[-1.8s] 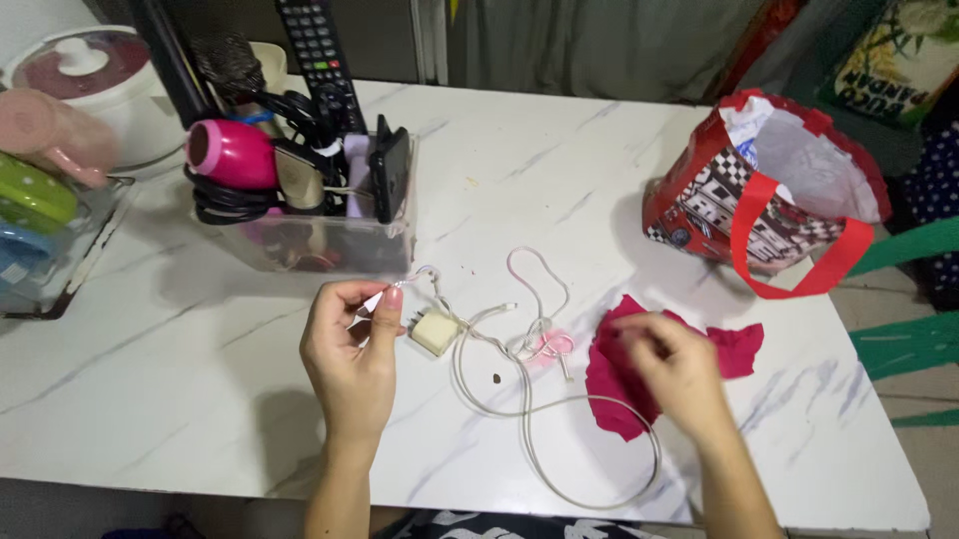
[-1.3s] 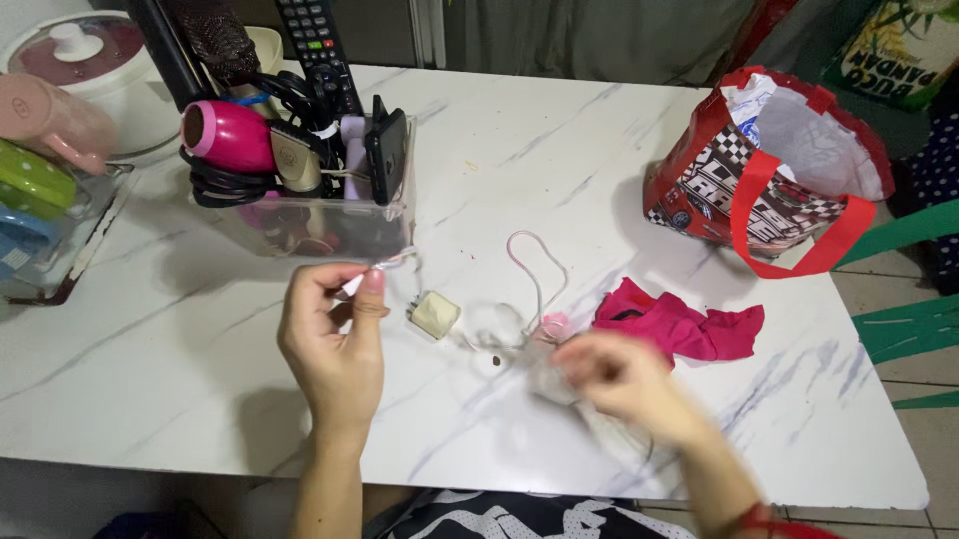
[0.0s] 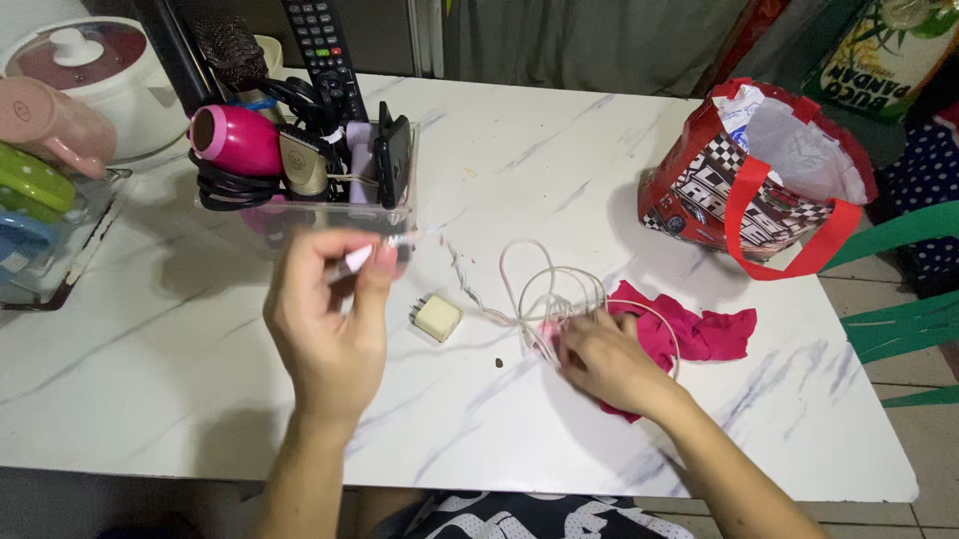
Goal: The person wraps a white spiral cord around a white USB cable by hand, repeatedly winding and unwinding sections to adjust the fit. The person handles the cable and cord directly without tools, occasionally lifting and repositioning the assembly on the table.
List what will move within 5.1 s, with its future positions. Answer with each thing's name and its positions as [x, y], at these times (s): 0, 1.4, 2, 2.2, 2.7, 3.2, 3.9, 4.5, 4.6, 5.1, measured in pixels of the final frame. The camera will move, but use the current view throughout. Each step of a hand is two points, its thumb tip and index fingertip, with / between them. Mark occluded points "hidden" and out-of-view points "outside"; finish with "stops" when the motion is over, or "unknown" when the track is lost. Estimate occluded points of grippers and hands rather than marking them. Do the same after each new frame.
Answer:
white USB cable: [524, 319] [528, 355] [511, 362] [521, 357] [528, 356] [573, 315] [547, 302] [556, 281] [551, 276] [583, 282]
white spiral cord: [506, 292] [557, 226] [478, 297] [483, 291] [481, 268] [486, 251] [495, 265] [488, 239] [498, 232] [561, 182]
left hand: [385, 250]/[369, 249] [387, 285]/[366, 279] [411, 268]/[396, 265] [420, 253]/[404, 255] [428, 252]/[417, 249] [450, 72]/[433, 76] outside outside outside outside
right hand: [564, 378]/[568, 358] [690, 21]/[680, 6] [555, 342]/[560, 317] [560, 370]/[567, 358] [551, 210]/[548, 212] [479, 329]/[477, 258] [489, 326]/[482, 319] [474, 290]/[480, 282] [479, 310]/[484, 308] [619, 144]/[605, 132]

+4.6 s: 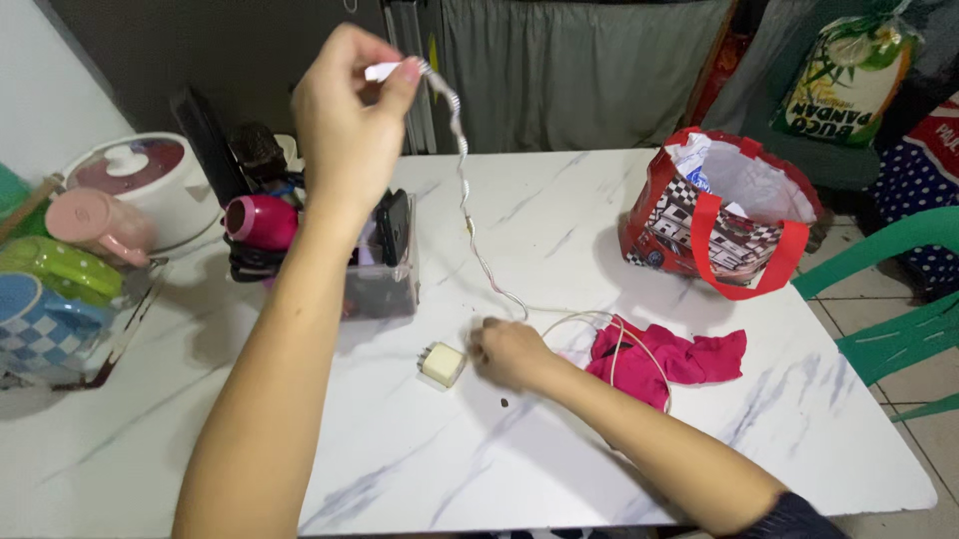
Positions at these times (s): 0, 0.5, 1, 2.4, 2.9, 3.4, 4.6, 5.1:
white USB cable: [532, 308] [549, 306] [544, 325] [531, 336] [519, 351] [534, 337] [538, 376] [545, 331]
white spiral cord: [487, 277] [528, 226] [520, 354] [576, 169] [493, 212] [497, 193] [540, 270] [490, 215]
left hand: [414, 57]/[392, 63] [425, 74]/[413, 77] [463, 41]/[453, 48] [433, 136]/[422, 135] [491, 130]/[483, 126] [491, 136]/[479, 139] [499, 179]/[481, 173] [455, 153]/[449, 161]
right hand: [482, 353]/[487, 351] [578, 191]/[566, 182] [547, 260]/[528, 265] [611, 125]/[594, 105] [505, 123]/[485, 94] [493, 219]/[513, 165] [497, 188]/[487, 168] [510, 246]/[506, 203]

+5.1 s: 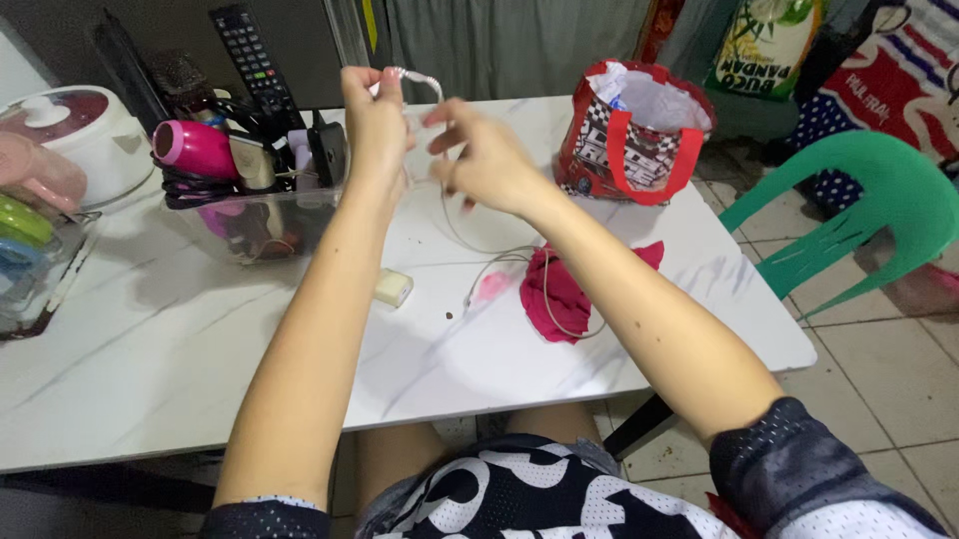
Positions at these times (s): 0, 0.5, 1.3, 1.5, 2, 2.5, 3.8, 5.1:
white USB cable: [487, 252] [465, 262] [468, 237] [464, 239] [465, 228] [461, 247] [447, 263] [440, 294]
white spiral cord: [427, 135] [516, 94] [434, 136] [426, 134] [534, 76] [446, 155] [423, 281] [482, 262]
left hand: [390, 75]/[386, 85] [389, 87]/[383, 92] [411, 76]/[407, 80] [409, 69]/[407, 73] [425, 107]/[422, 103] [427, 99]/[423, 99] [423, 121]/[415, 123] [399, 175]/[389, 175]
right hand: [445, 161]/[439, 117] [526, 67]/[518, 69] [451, 118]/[454, 78] [418, 160]/[422, 101] [531, 40]/[518, 30] [481, 81]/[464, 61] [464, 121]/[443, 103] [522, 204]/[514, 186]

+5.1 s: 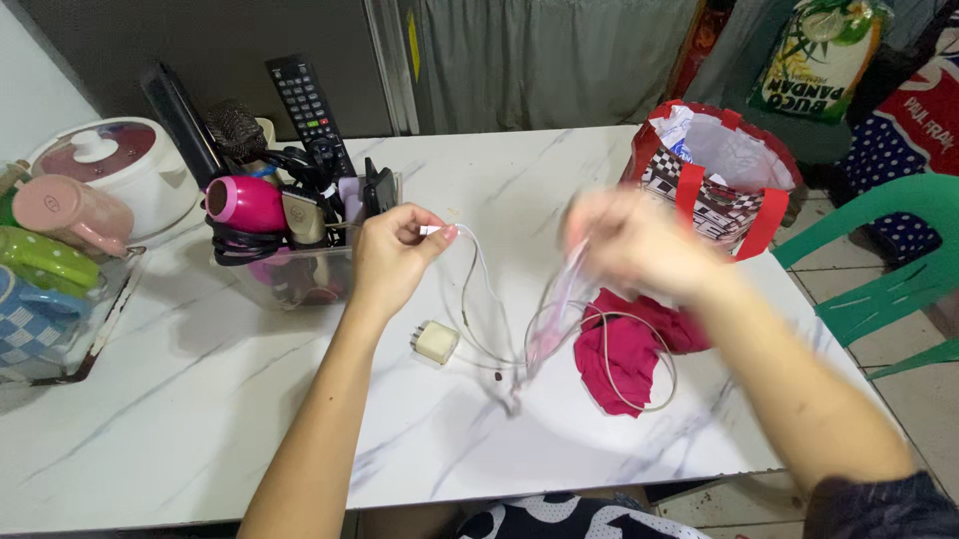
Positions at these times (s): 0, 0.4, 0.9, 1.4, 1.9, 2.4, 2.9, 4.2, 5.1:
white USB cable: [494, 356] [502, 363] [509, 361] [508, 360] [508, 362] [510, 355] [509, 344] stops
white spiral cord: [542, 329] [574, 160] [475, 301] [475, 312] [469, 319] [472, 304] [475, 312] [478, 311] [481, 318]
left hand: [453, 232]/[442, 230] [480, 248]/[469, 248] [485, 250]/[481, 247] [475, 272]/[475, 262] [476, 275]/[475, 262] [468, 248]/[468, 240] [468, 239]/[468, 233] [456, 272]/[452, 267] [470, 266]/[465, 256]
right hand: [590, 272]/[582, 254] [582, 104]/[581, 91] [504, 242]/[486, 234] [500, 240]/[491, 241] [485, 286]/[473, 287] [482, 253]/[468, 247] [499, 273]/[488, 248] [497, 265]/[496, 257] [493, 285]/[488, 273]

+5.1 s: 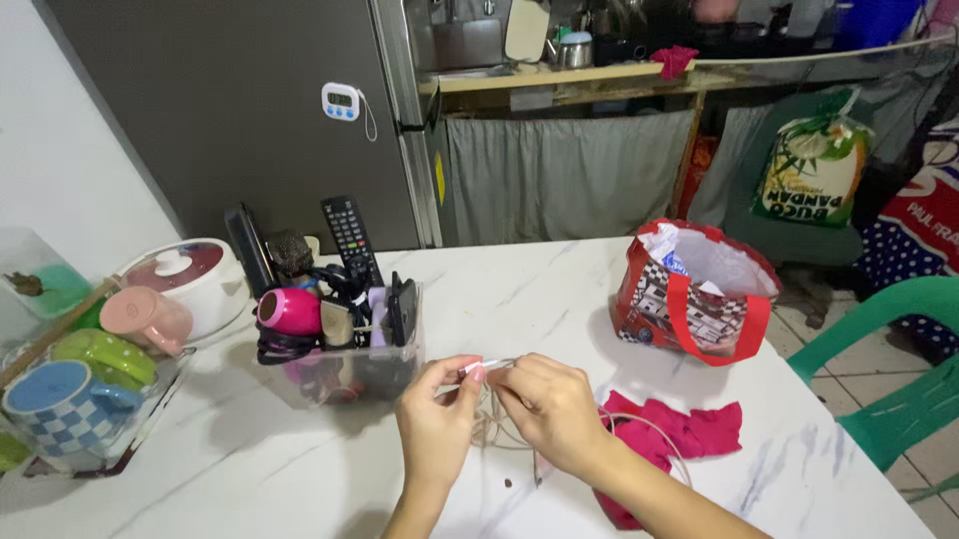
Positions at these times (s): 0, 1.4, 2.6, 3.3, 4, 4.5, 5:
white USB cable: [517, 442] [515, 445] [527, 448] [527, 434] [523, 448] [560, 382] [542, 422]
white spiral cord: [489, 419] [483, 414] [489, 421] [485, 413] [484, 414] [507, 421] [520, 412]
left hand: [479, 370]/[475, 360] [477, 348]/[471, 344] [490, 347]/[486, 341] [483, 350]/[480, 342] [469, 332]/[461, 330] [347, 314]/[332, 313] [473, 330]/[466, 331]
right hand: [498, 388]/[493, 377] [493, 369]/[489, 372] [502, 355]/[494, 357] [501, 335]/[495, 334] [505, 369]/[496, 359] [616, 307]/[612, 311] [524, 348]/[510, 339]

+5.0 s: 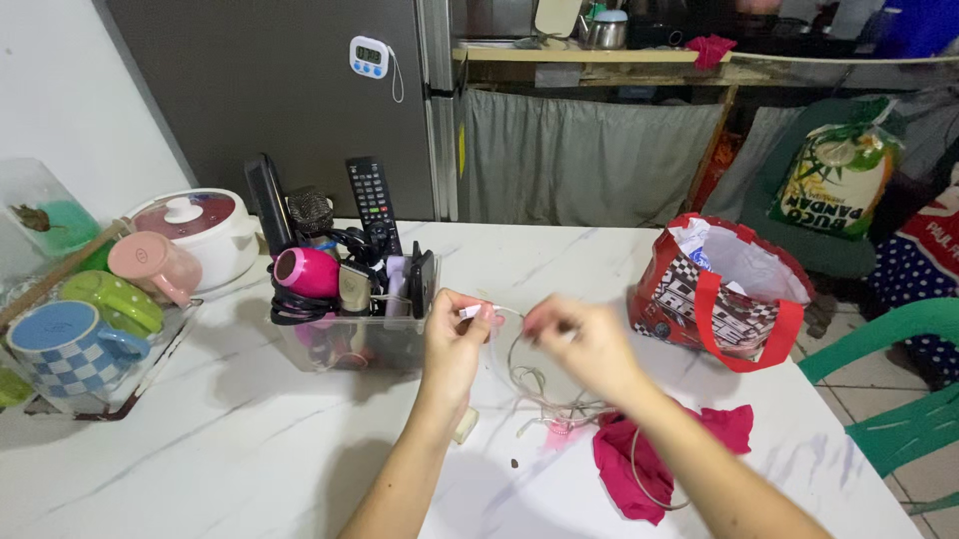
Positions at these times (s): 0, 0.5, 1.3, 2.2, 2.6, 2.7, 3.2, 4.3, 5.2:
white USB cable: [554, 404] [562, 414] [574, 423] [569, 417] [565, 414] [566, 414] [564, 418] stops
white spiral cord: [532, 392] [532, 393] [537, 404] [534, 400] [531, 397] [532, 395] [530, 397] [538, 402] [547, 410]
left hand: [489, 306]/[482, 307] [495, 325]/[486, 330] [509, 362]/[504, 354] [500, 355]/[498, 350] [509, 355]/[497, 345] [509, 355]/[499, 341] [508, 346]/[502, 336] [516, 354]/[511, 342] [525, 381]/[519, 341]
right hand: [541, 329]/[528, 318] [513, 345]/[506, 340] [525, 356]/[516, 352] [522, 343]/[510, 336] [520, 334]/[506, 329] [522, 334]/[509, 328] [515, 353]/[511, 357] [539, 356]/[535, 352] [541, 367]/[534, 358]

